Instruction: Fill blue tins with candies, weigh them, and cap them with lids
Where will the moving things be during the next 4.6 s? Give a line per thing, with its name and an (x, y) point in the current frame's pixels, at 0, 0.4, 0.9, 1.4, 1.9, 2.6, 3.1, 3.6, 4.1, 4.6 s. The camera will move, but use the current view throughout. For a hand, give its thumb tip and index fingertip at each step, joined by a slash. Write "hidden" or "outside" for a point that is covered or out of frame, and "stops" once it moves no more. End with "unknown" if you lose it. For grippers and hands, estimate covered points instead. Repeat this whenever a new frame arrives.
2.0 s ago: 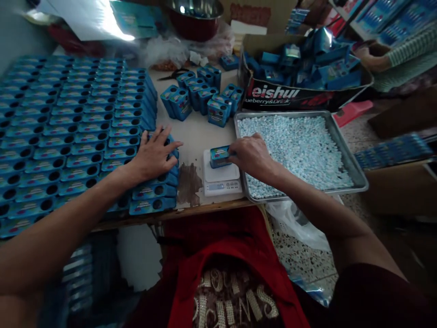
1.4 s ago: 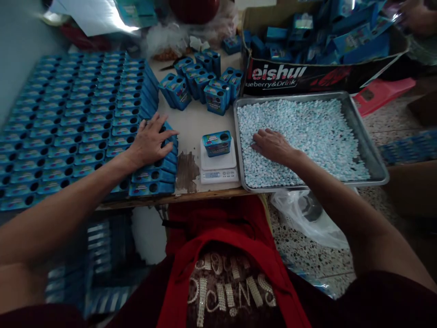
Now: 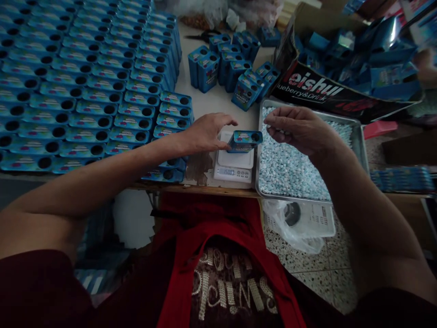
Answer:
blue candy tin: (244, 140) (244, 140) (244, 140) (244, 140) (245, 140) (210, 79) (192, 95) (183, 91) stops
blue candy tin: (245, 91) (245, 91) (245, 91) (245, 91) (245, 91) (243, 92) (240, 143) stops
left hand: (231, 147)/(239, 126) (230, 148)/(238, 126) (233, 144)/(234, 123) (237, 150)/(240, 124) (238, 154)/(244, 128) (225, 83)/(217, 67) (203, 94)/(195, 87) (208, 119)/(212, 103) (221, 137)/(227, 122) (221, 137)/(229, 125)
right hand: (258, 118)/(269, 123) (246, 133)/(254, 133) (297, 139)/(303, 140) (267, 127)/(275, 132) (263, 113)/(267, 115) (242, 92)/(247, 98) (250, 149)/(250, 150) (291, 156)/(298, 151) (270, 127)/(274, 129) (249, 133)/(255, 133)

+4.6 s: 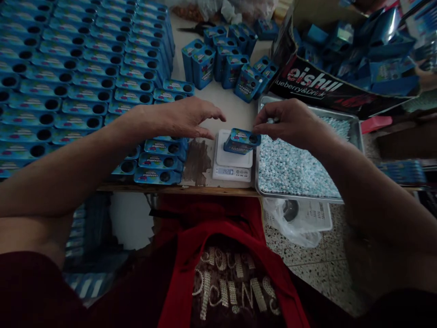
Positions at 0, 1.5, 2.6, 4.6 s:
left hand: (220, 137)/(227, 124) (263, 142)/(261, 129) (228, 122)/(225, 113) (228, 132)/(225, 117)
right hand: (248, 132)/(254, 132) (296, 157)/(301, 156) (272, 130)/(266, 133) unknown

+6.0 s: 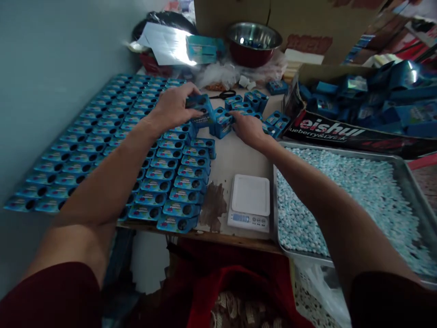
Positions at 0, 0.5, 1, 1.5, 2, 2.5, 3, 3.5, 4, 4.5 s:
blue candy tin: (200, 109) (210, 144) (206, 140) (200, 136) stops
blue candy tin: (224, 124) (237, 137) (254, 192) (253, 190) (253, 190) (253, 190) (259, 184) (280, 181) (280, 176) (255, 190)
left hand: (208, 113)/(205, 99) (219, 143)/(218, 136) (218, 145)/(218, 130) (247, 191)/(248, 167) (243, 202)/(249, 172) (241, 209)/(244, 172) (258, 192)/(257, 179) (269, 180)/(283, 171) (277, 180)/(279, 167) (258, 202)/(253, 178)
right hand: (237, 125)/(232, 118) (245, 138)/(247, 136) (267, 189)/(268, 187) (304, 197)/(310, 196) (265, 189)/(270, 182) (284, 180)/(286, 180) (292, 185)/(291, 181) (296, 180)/(289, 182) (293, 185)/(293, 182) (286, 185)/(289, 186)

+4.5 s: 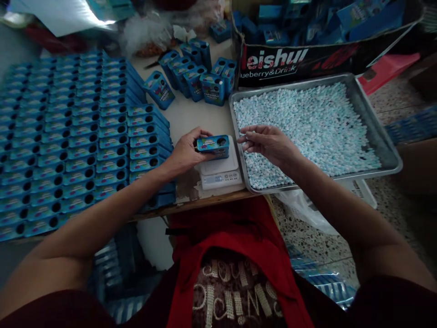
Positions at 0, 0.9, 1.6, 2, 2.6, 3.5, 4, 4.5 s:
blue candy tin: (212, 147) (213, 148) (213, 148) (213, 148) (216, 146) (139, 69) (148, 100) hidden
blue candy tin: (213, 89) (213, 89) (213, 89) (213, 89) (213, 89) (214, 88) (212, 91) (214, 150)
left hand: (219, 158)/(211, 137) (189, 156)/(179, 129) (200, 157)/(198, 134) (202, 156)/(199, 136) (208, 157)/(205, 134) (156, 77)/(148, 65) (157, 102)/(156, 95) (162, 108)/(159, 93)
right hand: (240, 132)/(243, 131) (230, 130)/(231, 122) (218, 146)/(217, 138) (229, 133)/(231, 126) (214, 135)/(214, 143) (215, 88)/(220, 83) (209, 85)/(216, 88) (220, 153)/(222, 155)

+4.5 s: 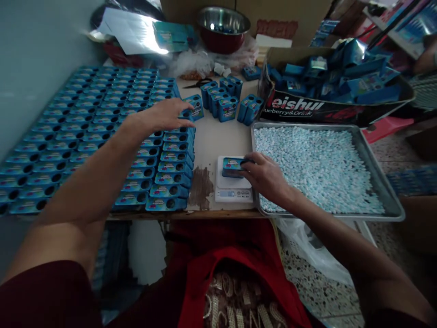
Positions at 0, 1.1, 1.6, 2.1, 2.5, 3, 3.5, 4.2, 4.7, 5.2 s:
blue candy tin: (234, 168) (236, 168) (238, 166) (275, 151) (274, 150) (275, 146) (270, 147) (237, 168) stops
left hand: (198, 123)/(195, 111) (224, 165)/(229, 151) (237, 174)/(236, 159) (275, 149)/(279, 157) (272, 146)/(277, 150) (270, 146)/(279, 148) (266, 150)/(273, 142) (231, 178)/(232, 152) (195, 168)/(193, 152) (193, 164)/(191, 150)
right hand: (239, 171)/(239, 173) (271, 168)/(277, 168) (260, 151)/(265, 149) (286, 142)/(279, 150) (283, 150)/(280, 151) (282, 149)/(282, 150) unknown

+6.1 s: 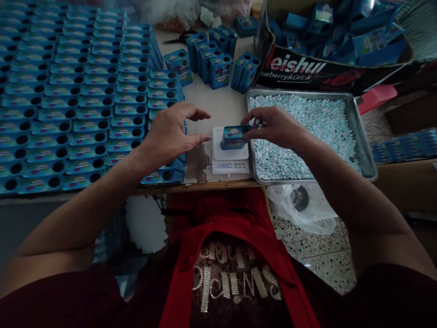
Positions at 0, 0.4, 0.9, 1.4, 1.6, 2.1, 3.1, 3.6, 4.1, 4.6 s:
blue candy tin: (236, 138) (236, 138) (236, 138) (236, 138) (236, 138) (236, 138) (188, 33) (171, 41) (165, 55) (178, 72)
left hand: (216, 137)/(208, 121) (218, 136)/(215, 120) (235, 145)/(233, 120) (231, 142)/(227, 122) (228, 141)/(223, 120) (228, 138)/(224, 117) (195, 36)/(186, 13) (183, 47)/(180, 36) (165, 53)/(178, 52) (182, 78)/(183, 81)
right hand: (242, 139)/(246, 126) (276, 111)/(285, 113) (259, 124)/(267, 127) (234, 126)/(243, 129) (249, 110)/(255, 112) (247, 114)/(256, 119) (234, 91)/(234, 90) (191, 78)/(188, 79) (227, 70)/(226, 65) (229, 70)/(229, 72)

